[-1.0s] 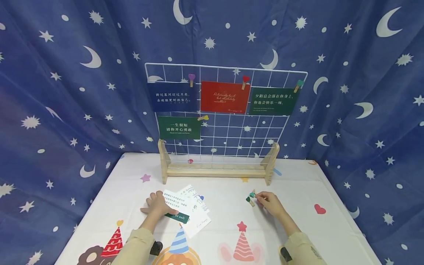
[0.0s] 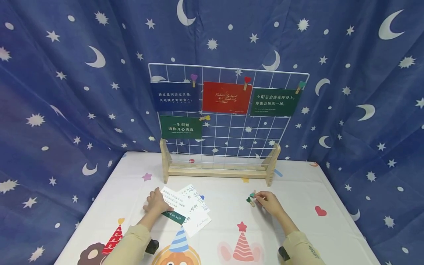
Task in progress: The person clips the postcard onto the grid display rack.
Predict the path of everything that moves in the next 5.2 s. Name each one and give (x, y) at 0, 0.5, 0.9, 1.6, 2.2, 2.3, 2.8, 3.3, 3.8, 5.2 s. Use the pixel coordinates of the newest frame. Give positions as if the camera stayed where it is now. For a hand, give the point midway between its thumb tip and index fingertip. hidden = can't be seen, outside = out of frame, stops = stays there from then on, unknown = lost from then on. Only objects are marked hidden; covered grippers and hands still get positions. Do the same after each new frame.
white postcard with green stripe: (174, 206) (175, 208) (177, 209) (181, 208) (182, 205) stops

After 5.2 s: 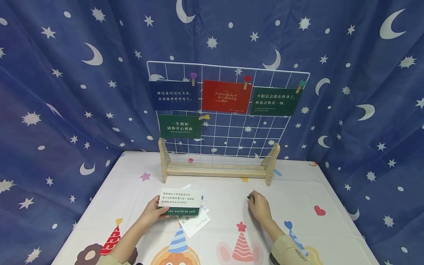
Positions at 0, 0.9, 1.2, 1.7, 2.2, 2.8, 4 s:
white postcard with green stripe: (180, 202) (177, 192) (178, 185) (178, 178) (181, 170) (183, 163) (186, 154)
dark green heart clothespin: (249, 197) (246, 194) (242, 193) (238, 189) (231, 183) (225, 167) (207, 144)
left hand: (168, 203) (164, 195) (165, 189) (166, 183) (168, 173) (172, 168) (174, 157)
right hand: (249, 198) (244, 195) (242, 193) (239, 187) (233, 182) (225, 166) (209, 143)

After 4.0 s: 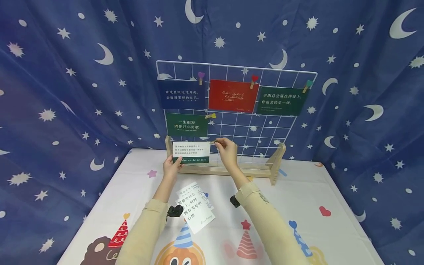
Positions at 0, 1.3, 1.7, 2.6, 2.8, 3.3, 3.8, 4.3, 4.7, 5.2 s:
left hand: (180, 155) (177, 154) (178, 153) (177, 153) (177, 153) (177, 155) (180, 158) (184, 160) (187, 163) (187, 166)
right hand: (215, 141) (211, 140) (210, 140) (208, 141) (209, 142) (210, 143) (213, 145) (215, 148) (219, 153) (222, 158)

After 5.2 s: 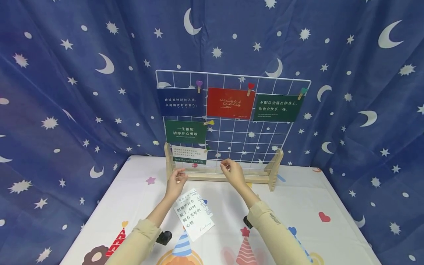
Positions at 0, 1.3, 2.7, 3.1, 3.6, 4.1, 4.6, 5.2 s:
left hand: (186, 172) (183, 192) (188, 214) (186, 216) (188, 220) (188, 217) (187, 214) (189, 208)
right hand: (220, 164) (243, 178) (262, 194) (261, 193) (261, 196) (262, 203) stops

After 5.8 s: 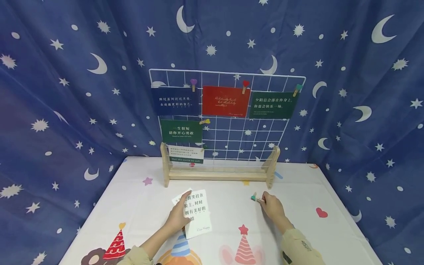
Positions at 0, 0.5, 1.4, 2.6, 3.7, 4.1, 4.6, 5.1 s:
white postcard with large text: (197, 213) (198, 212) (202, 195) (204, 183) (212, 174) (216, 167) (218, 155) (221, 150)
blue heart clothespin: (258, 200) (259, 199) (263, 202) (267, 188) (257, 181) (255, 174) (246, 165) (243, 155)
left hand: (189, 206) (190, 204) (189, 186) (196, 184) (203, 176) (206, 170) (210, 159) (211, 152)
right hand: (261, 202) (261, 200) (263, 199) (269, 189) (257, 179) (254, 174) (246, 166) (246, 155)

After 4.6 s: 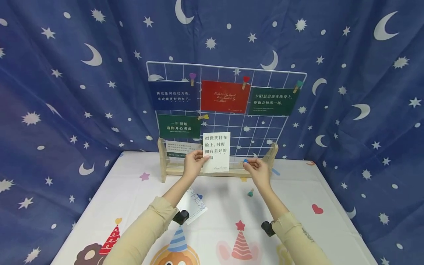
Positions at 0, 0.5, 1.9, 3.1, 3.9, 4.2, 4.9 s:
white postcard with large text: (216, 152) (219, 146) (227, 137) (223, 140) stops
blue heart clothespin: (244, 161) (241, 151) (249, 123) (240, 124) (237, 125) stops
left hand: (208, 155) (210, 148) (217, 139) (214, 141) (212, 142) (212, 142) (206, 142)
right hand: (244, 162) (244, 152) (253, 121) (244, 121) stops

